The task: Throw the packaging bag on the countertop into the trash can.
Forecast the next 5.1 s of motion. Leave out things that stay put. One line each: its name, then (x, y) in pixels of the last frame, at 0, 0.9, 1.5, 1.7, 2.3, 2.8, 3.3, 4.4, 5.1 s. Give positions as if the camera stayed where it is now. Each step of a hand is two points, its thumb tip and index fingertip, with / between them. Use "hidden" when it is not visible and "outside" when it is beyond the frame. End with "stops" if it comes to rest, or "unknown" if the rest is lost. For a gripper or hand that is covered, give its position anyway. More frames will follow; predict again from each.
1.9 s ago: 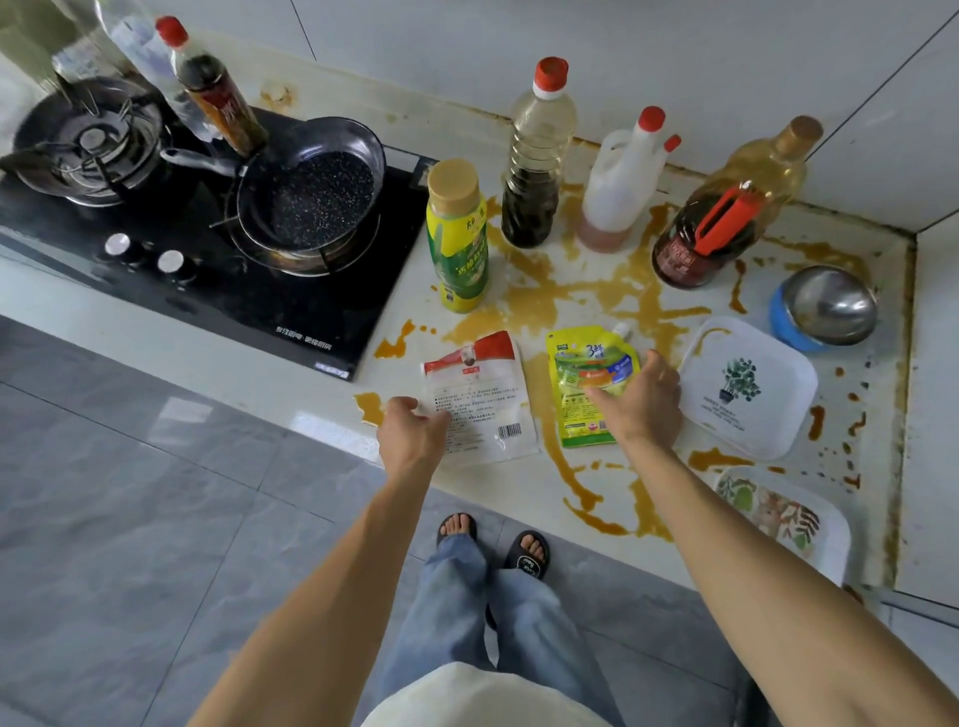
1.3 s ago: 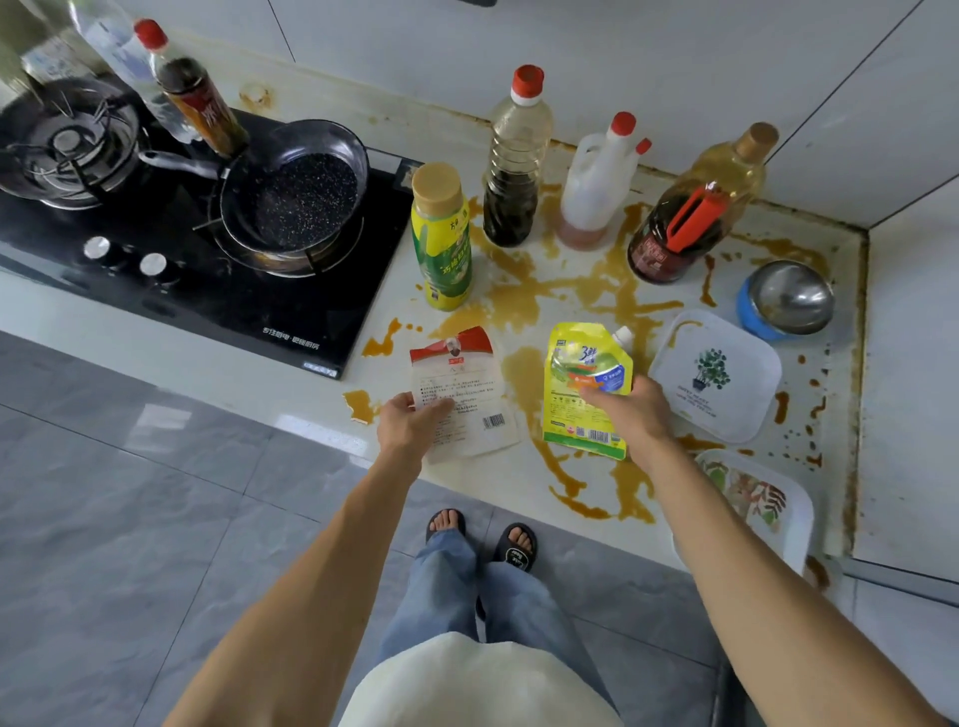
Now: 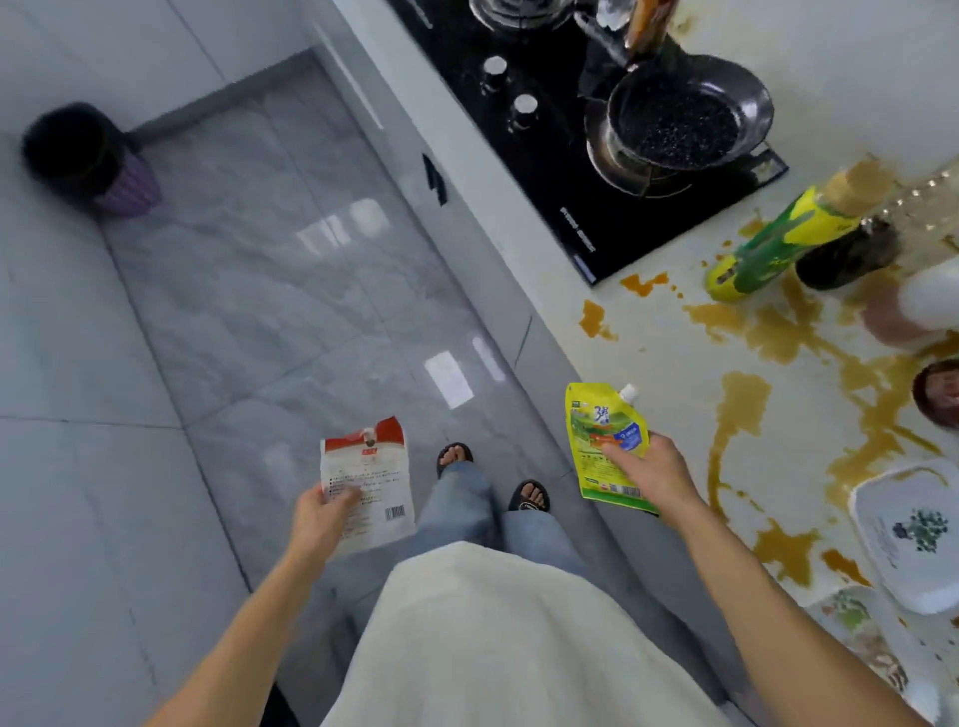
white and red packaging bag: (369, 484) (184, 418) (99, 386) (74, 370) outside outside outside outside (90, 169)
yellow-green spouted pouch: (607, 445) (417, 318) (234, 175) (183, 144) (212, 123) (85, 39) (50, 25) (41, 87) (115, 165)
left hand: (356, 490)/(357, 489) (166, 427)/(171, 423) (78, 391)/(85, 395) (54, 373)/(60, 377) outside outside outside outside (81, 161)/(84, 172)
right hand: (603, 450)/(605, 447) (404, 321)/(411, 323) (213, 171)/(216, 170) (156, 137)/(158, 136) (188, 116)/(191, 115) (43, 18)/(50, 19) (3, 3)/(14, 7) outside/(4, 67) (93, 147)/(98, 147)

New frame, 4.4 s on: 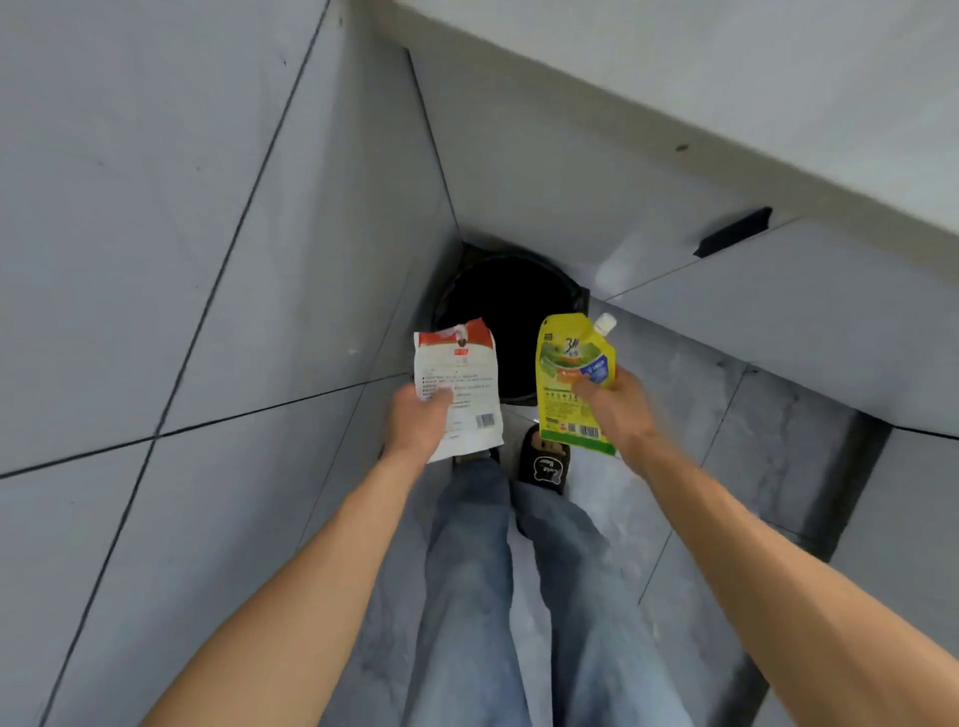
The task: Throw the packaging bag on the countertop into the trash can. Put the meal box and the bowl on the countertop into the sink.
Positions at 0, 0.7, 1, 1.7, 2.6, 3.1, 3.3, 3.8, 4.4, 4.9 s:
white and red packaging bag: (458, 390) (495, 339) (490, 339) (490, 339) (490, 339) hidden hidden hidden hidden hidden
yellow-green spouted pouch: (575, 381) (523, 338) (526, 329) (526, 329) (526, 329) (526, 329) hidden hidden hidden hidden
left hand: (445, 393)/(452, 383) (498, 353)/(486, 343) (484, 388)/(492, 382) (401, 616)/(411, 597) (542, 641)/(543, 624) outside outside outside outside outside
right hand: (573, 376)/(570, 377) (531, 356)/(534, 339) (546, 387)/(536, 376) (761, 654)/(737, 641) outside outside outside outside outside outside

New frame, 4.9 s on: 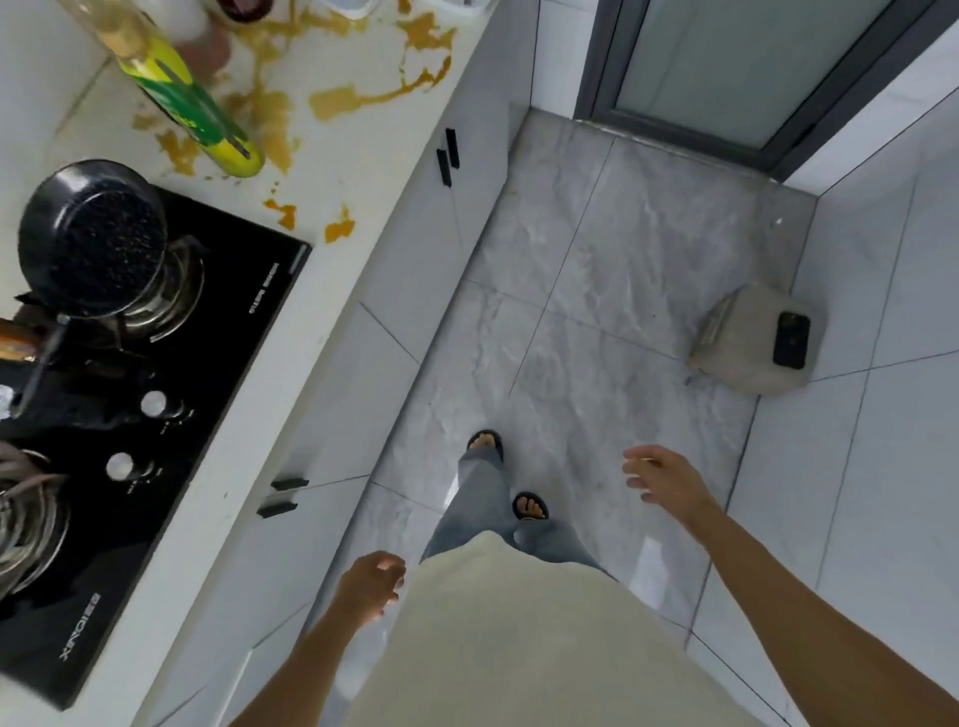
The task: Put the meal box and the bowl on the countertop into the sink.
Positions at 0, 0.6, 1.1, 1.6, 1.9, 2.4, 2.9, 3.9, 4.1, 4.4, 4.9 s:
white square plate with plant print: (351, 6) (351, 6) (351, 6) (351, 6) (351, 6) (351, 6) (351, 6) outside outside outside outside
white square plate with 'hello' print: (462, 5) (462, 5) (462, 5) (462, 5) (462, 5) (462, 5) (464, 2) (465, 6) outside outside hidden
left hand: (393, 575)/(402, 580) (431, 322)/(436, 331) (461, 255)/(466, 260) (457, 240)/(465, 243) (460, 145)/(466, 155) (459, 62)/(466, 57) outside outside outside outside outside
right hand: (632, 464)/(625, 459) (653, 400)/(642, 402) (682, 243)/(672, 247) (603, 91)/(597, 94) (620, 97)/(614, 103) outside outside outside outside outside outside

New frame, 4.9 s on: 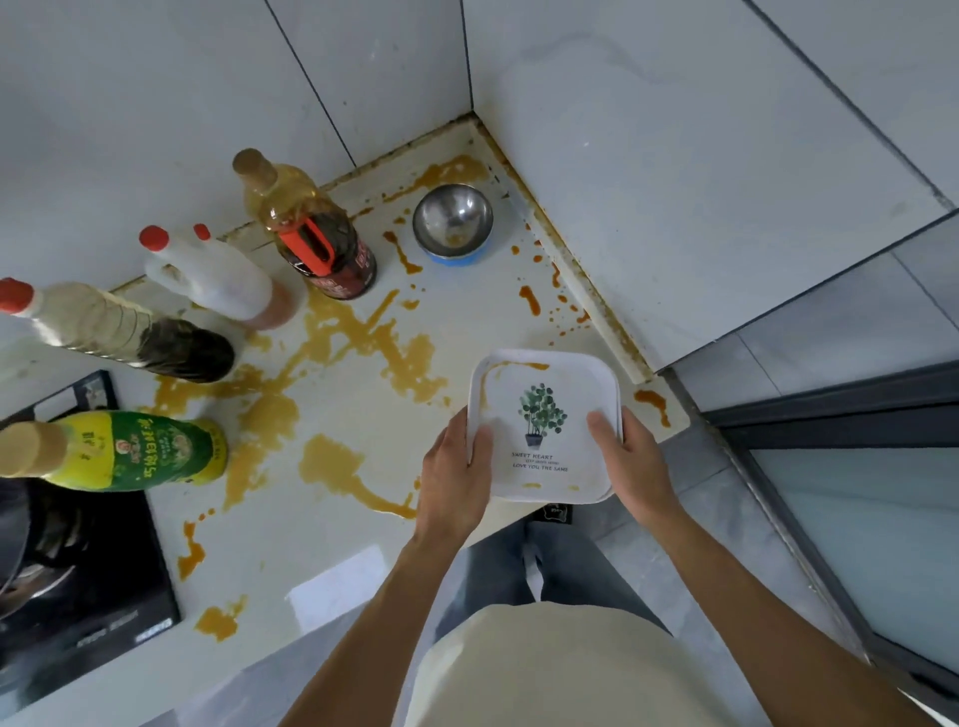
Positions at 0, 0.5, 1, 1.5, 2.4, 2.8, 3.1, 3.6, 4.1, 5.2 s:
white square plate with plant print: (544, 426) (581, 426) (582, 419) (597, 450) (439, 573) outside outside outside outside outside
steel bowl with blue outside: (453, 223) (453, 223) (456, 230) (439, 404) outside outside outside outside outside outside
left hand: (476, 428)/(484, 421) (444, 255)/(437, 269) (451, 262)/(447, 265) (417, 425)/(421, 418) outside outside outside outside outside outside
right hand: (594, 413)/(587, 421) (632, 423)/(621, 421) (636, 418)/(621, 418) (653, 451)/(642, 452) (444, 537)/(442, 536) outside/(321, 715) outside outside outside outside

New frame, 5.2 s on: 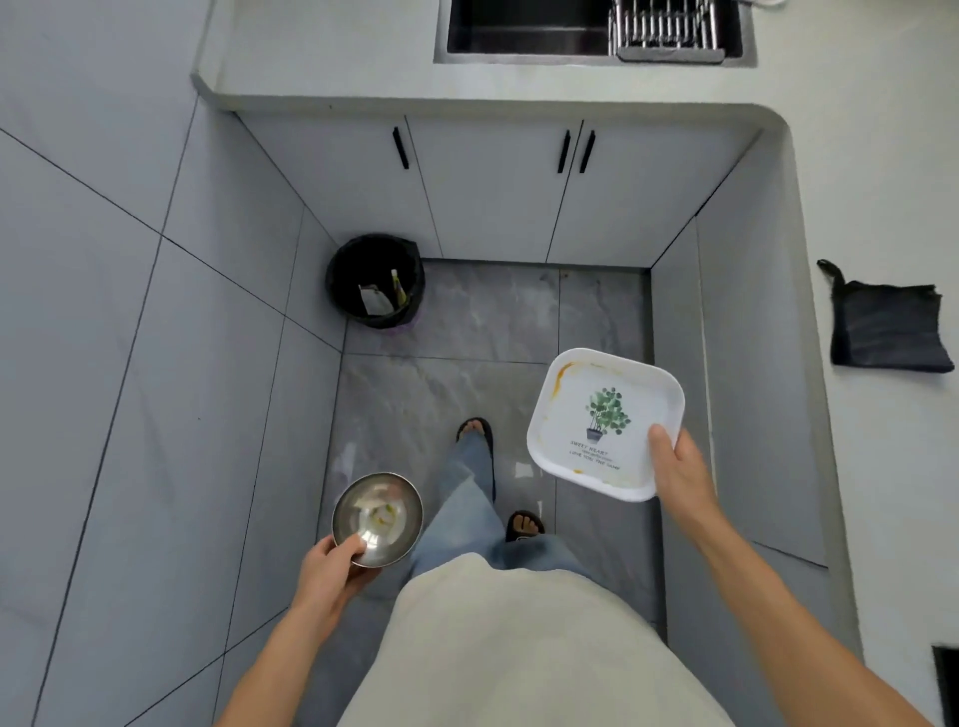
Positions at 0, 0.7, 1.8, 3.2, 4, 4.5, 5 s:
white square plate with plant print: (605, 423) (634, 310) (588, 75) (562, 99) (565, 77) stops
steel bowl with blue outside: (378, 520) (438, 231) (435, 39) (500, 57) stops
left hand: (364, 552)/(366, 548) (419, 259)/(418, 261) (418, 74)/(421, 77) (493, 80)/(489, 87) (498, 19)/(503, 22) (492, 56)/(496, 62) (526, 113)/(523, 118)
right hand: (656, 431)/(642, 429) (677, 312)/(665, 319) (628, 62)/(617, 77) (589, 86)/(597, 106) (589, 22)/(582, 24) (631, 61)/(618, 57) (553, 263)/(543, 259)

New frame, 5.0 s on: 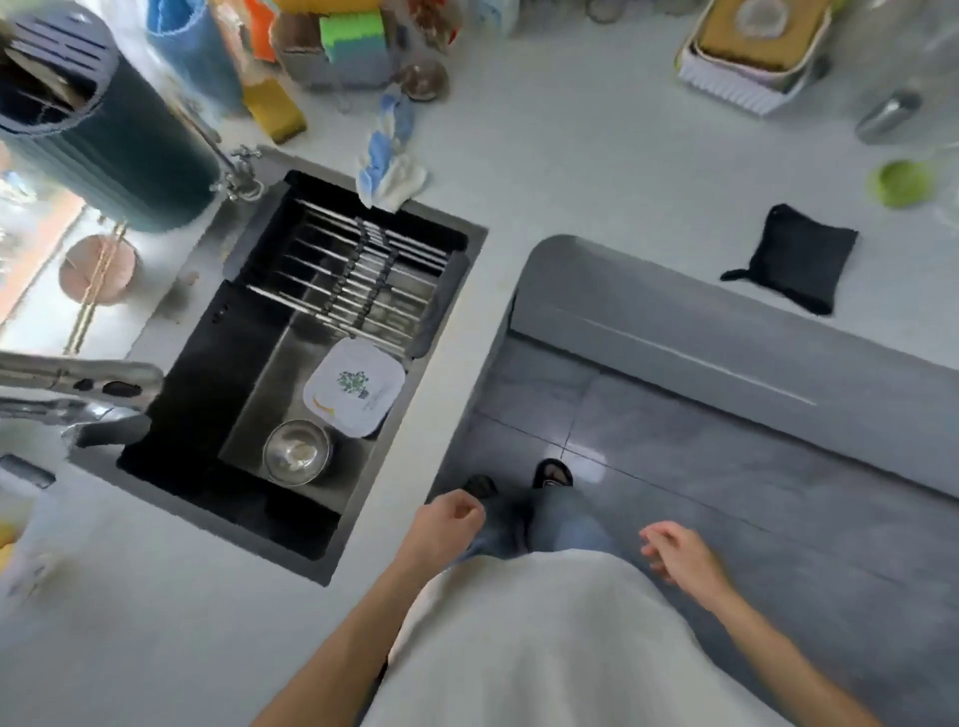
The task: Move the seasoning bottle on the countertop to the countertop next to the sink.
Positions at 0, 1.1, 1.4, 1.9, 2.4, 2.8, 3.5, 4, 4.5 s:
left hand: (476, 514)/(485, 521) (739, 449)/(742, 458) (928, 486)/(905, 487) outside outside outside outside outside outside
right hand: (654, 540)/(644, 548) outside/(947, 686) outside/(894, 724) outside outside outside outside outside outside

